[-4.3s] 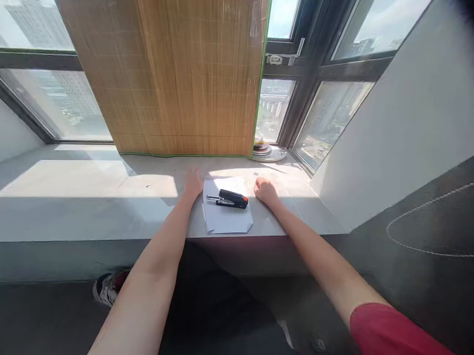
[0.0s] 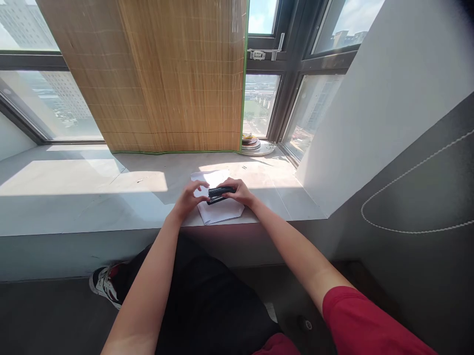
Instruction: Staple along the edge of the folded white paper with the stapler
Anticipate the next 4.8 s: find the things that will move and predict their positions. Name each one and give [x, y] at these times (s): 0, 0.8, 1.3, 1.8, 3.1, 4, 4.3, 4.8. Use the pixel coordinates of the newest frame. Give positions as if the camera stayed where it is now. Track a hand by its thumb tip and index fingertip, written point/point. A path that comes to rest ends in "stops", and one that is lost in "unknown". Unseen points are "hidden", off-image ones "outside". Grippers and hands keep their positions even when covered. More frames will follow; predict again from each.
black stapler: [221, 193] [250, 176] [243, 182] [242, 186] [238, 187] [237, 189] [238, 188] [243, 181]
folded white paper: [219, 201] [218, 198] [211, 207] [213, 209] [214, 212] [213, 212] [213, 211] [213, 207]
left hand: [210, 197]/[208, 187] [234, 208]/[231, 194] [229, 207]/[229, 193] [239, 236]/[238, 202] [237, 216]/[236, 199] stops
right hand: [221, 195]/[218, 188] [250, 176]/[248, 171] [244, 182]/[239, 178] [242, 186]/[237, 182] [237, 187]/[228, 181] [238, 190]/[228, 187] [240, 188]/[229, 183] [242, 182]/[239, 173]

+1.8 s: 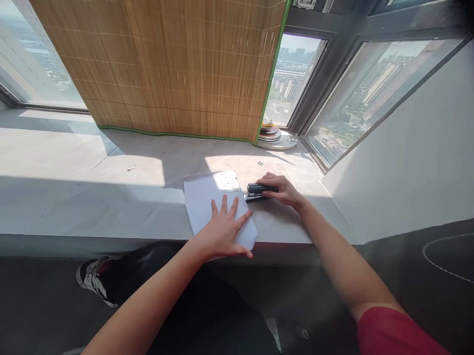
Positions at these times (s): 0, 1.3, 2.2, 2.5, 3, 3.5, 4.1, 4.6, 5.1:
black stapler: [260, 191] [253, 192] [251, 193] [253, 192] [260, 182] [216, 186] [215, 193] [216, 186] [193, 183]
folded white paper: [218, 212] [218, 217] [219, 217] [219, 216] [220, 212] [220, 217] [220, 217] [222, 215] [235, 205]
left hand: [252, 257]/[252, 211] [250, 229]/[250, 206] [250, 228]/[249, 205] [250, 228]/[248, 205] [249, 226]/[249, 203] [186, 176]/[191, 183] [174, 180]/[180, 189] stops
right hand: [261, 193]/[253, 185] [253, 192]/[243, 183] [253, 194]/[240, 188] [255, 192]/[242, 185] [259, 184]/[256, 172] [217, 192]/[217, 186] [261, 180]/[265, 191] [217, 195]/[217, 192] [277, 173]/[275, 181]

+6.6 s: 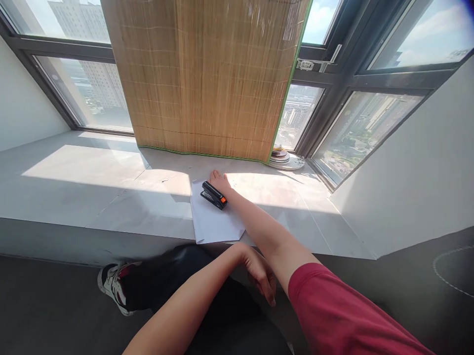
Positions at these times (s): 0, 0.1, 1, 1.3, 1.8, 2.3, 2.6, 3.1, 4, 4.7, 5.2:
black stapler: [214, 195] [214, 195] [245, 193] [249, 194] [254, 204] [253, 206] [252, 206] [253, 205] [249, 206] [256, 207] [263, 212]
small strip of staples: hidden hidden hidden hidden hidden hidden hidden hidden hidden [212, 203] [235, 209]
left hand: [273, 308]/[270, 301] [273, 307]/[269, 298] [221, 189]/[218, 204] [227, 193]/[228, 193] [232, 199]/[234, 196] unknown
right hand: [208, 179]/[210, 172] [207, 177]/[209, 169] [246, 200]/[239, 183] [251, 201]/[251, 193] [263, 211]/[262, 196] [272, 208]/[270, 206] [270, 210]/[268, 207] [269, 208]/[268, 209] [256, 211]/[250, 206] [259, 210]/[258, 205] [238, 211]/[234, 206]

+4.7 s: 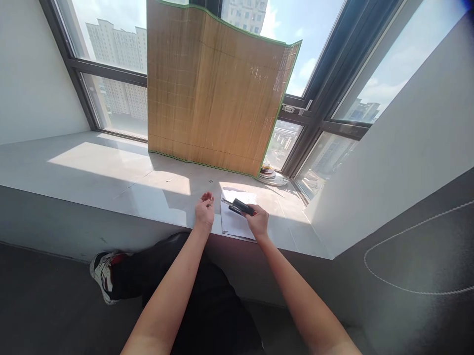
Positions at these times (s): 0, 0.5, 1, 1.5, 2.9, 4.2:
small strip of staples: [207, 202] [224, 206] [254, 193] [266, 194] stops
left hand: [207, 199]/[205, 193] [224, 196]/[223, 192] [205, 191]/[212, 192] [204, 186]/[212, 190] [226, 197]/[229, 201] [227, 206]/[230, 206]
right hand: [243, 211]/[243, 207] [227, 207]/[224, 204] [255, 196]/[253, 196] [268, 197]/[267, 197] [261, 203]/[258, 204] [244, 215]/[245, 211]

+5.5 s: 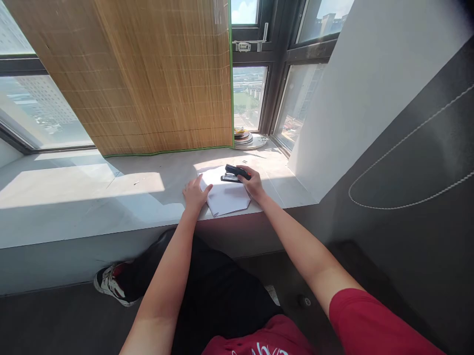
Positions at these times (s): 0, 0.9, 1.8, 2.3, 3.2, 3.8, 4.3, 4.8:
folded white paper: [225, 192] [216, 196] [213, 197] stops
left hand: [211, 186]/[205, 176] [229, 200]/[226, 188] [228, 203]/[232, 188] [229, 202]/[232, 188] [230, 203]/[233, 187] [229, 203]/[233, 187] [226, 202]/[231, 189] [226, 202]/[230, 190]
right hand: [238, 175]/[236, 168] [241, 174]/[239, 167] [236, 177]/[230, 172] [239, 176]/[231, 172] [236, 177]/[228, 174] [235, 181]/[225, 180] [246, 176]/[240, 166] [243, 175]/[245, 170]

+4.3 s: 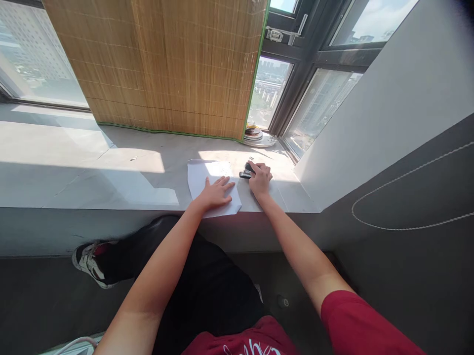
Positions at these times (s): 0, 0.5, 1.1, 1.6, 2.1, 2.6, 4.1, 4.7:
black stapler: [248, 171] [251, 170] [215, 166] [247, 170] [248, 170] [248, 169] [224, 173] [224, 173]
folded white paper: [213, 188] [213, 189] [214, 192] [245, 190] stops
small strip of staples: [251, 159] [251, 159] [251, 159] [251, 159] [251, 159] [251, 159] hidden [181, 150]
left hand: [230, 196]/[236, 184] [230, 196]/[235, 185] [175, 160]/[178, 181] [166, 162]/[173, 183] [195, 168]/[191, 180] [200, 170]/[193, 180] [150, 179]/[137, 178] [142, 182]/[135, 179]
right hand: [254, 173]/[249, 162] [251, 172]/[253, 167] [218, 173]/[220, 167] [248, 175]/[248, 170] [249, 175]/[250, 171] [253, 169]/[252, 168] [222, 162]/[222, 158] [183, 153]/[180, 150]

